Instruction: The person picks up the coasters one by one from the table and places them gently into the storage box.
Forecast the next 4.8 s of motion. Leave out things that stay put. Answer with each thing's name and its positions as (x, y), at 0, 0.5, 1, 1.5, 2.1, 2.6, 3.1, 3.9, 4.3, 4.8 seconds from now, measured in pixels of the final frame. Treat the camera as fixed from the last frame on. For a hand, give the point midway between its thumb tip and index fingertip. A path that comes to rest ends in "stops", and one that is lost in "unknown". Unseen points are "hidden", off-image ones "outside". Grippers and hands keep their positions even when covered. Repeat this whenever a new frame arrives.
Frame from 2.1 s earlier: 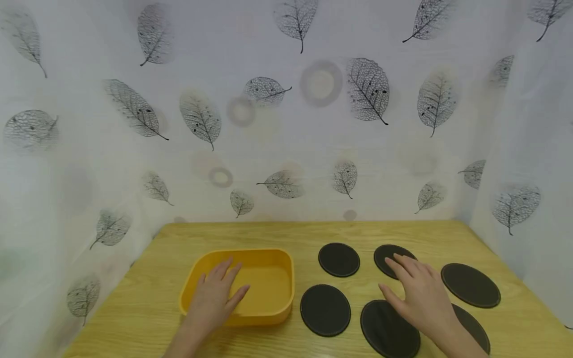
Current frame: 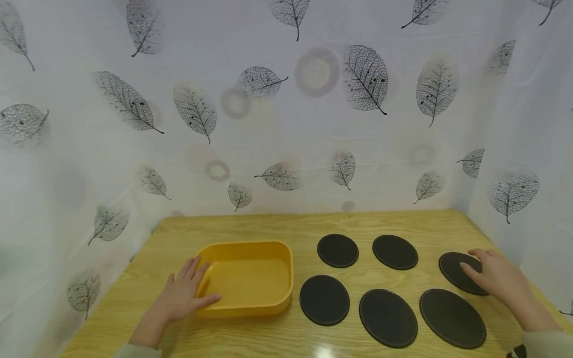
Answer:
round black coaster: (465, 273) (465, 273) (464, 274) (465, 277) (465, 277) (468, 274) (465, 263) (395, 249) (355, 248) (314, 250)
right hand: (465, 260) (462, 262) (464, 268) (465, 269) (475, 267) (477, 264) (476, 251) (412, 242) (370, 238) (327, 238)

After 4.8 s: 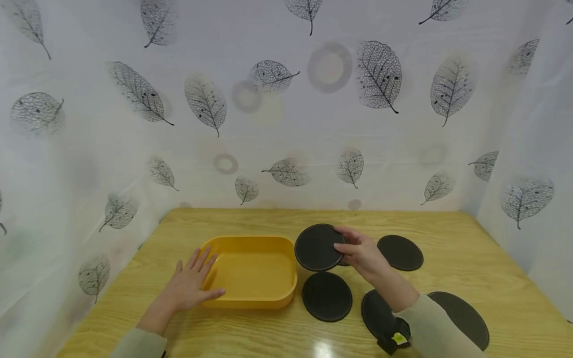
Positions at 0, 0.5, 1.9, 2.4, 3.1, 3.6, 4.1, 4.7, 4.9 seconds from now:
round black coaster: (320, 248) (282, 254) (258, 260) (252, 275) (251, 281) stops
right hand: (334, 236) (294, 242) (267, 245) (268, 245) (289, 246) (320, 247) (365, 253) (414, 267) (430, 274)

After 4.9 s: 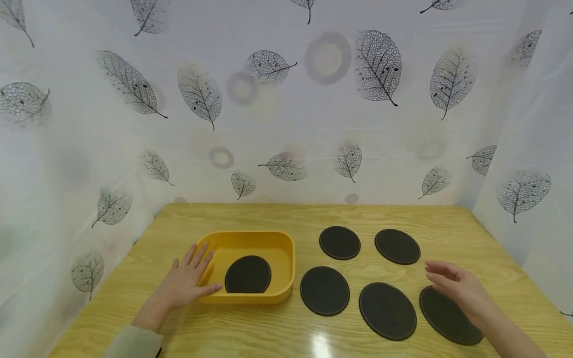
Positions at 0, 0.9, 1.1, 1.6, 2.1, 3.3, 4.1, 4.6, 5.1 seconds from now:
round black coaster: (451, 315) (451, 315) (451, 315) (451, 315) (451, 315) (454, 317) (459, 319) (463, 320) (466, 320)
right hand: (427, 269) (451, 279) (450, 283) (443, 291) (443, 299) (443, 302) unknown

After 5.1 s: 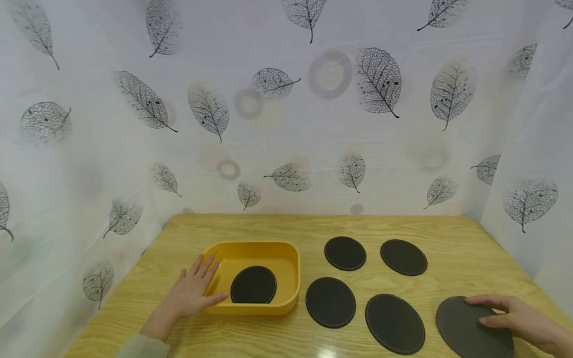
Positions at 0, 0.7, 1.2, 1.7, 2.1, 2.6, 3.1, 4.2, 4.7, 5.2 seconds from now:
round black coaster: (475, 330) (466, 323) (449, 300) (419, 288) (387, 281) (349, 273) (317, 261) (272, 265) (266, 269) (262, 271)
right hand: (475, 312) (476, 306) (464, 290) (436, 280) (401, 272) (362, 263) (332, 254) (285, 258) (276, 259) (273, 260)

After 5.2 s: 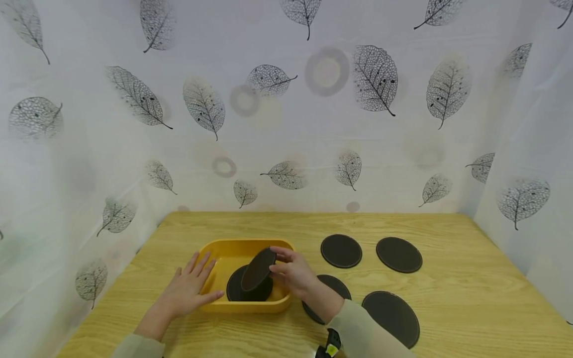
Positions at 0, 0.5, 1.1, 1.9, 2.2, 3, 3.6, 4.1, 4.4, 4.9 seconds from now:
round black coaster: (259, 270) (256, 271) (249, 282) stops
right hand: (269, 258) (266, 259) (268, 258) (302, 266) (324, 268) (379, 273) (392, 280) (389, 288) (389, 295) (387, 304)

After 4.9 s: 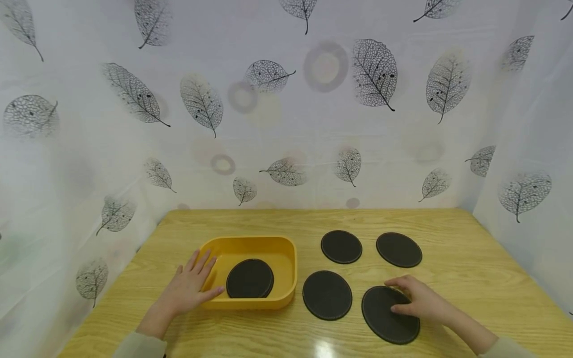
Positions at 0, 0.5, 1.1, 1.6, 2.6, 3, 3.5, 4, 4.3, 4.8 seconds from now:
round black coaster: (390, 315) (390, 315) (390, 316) (390, 318) (393, 316) (393, 312) (378, 295) (349, 282) (327, 276) (299, 265)
right hand: (387, 299) (386, 306) (386, 311) (386, 312) (395, 300) (397, 294) (388, 281) (359, 271) (338, 264) (312, 254)

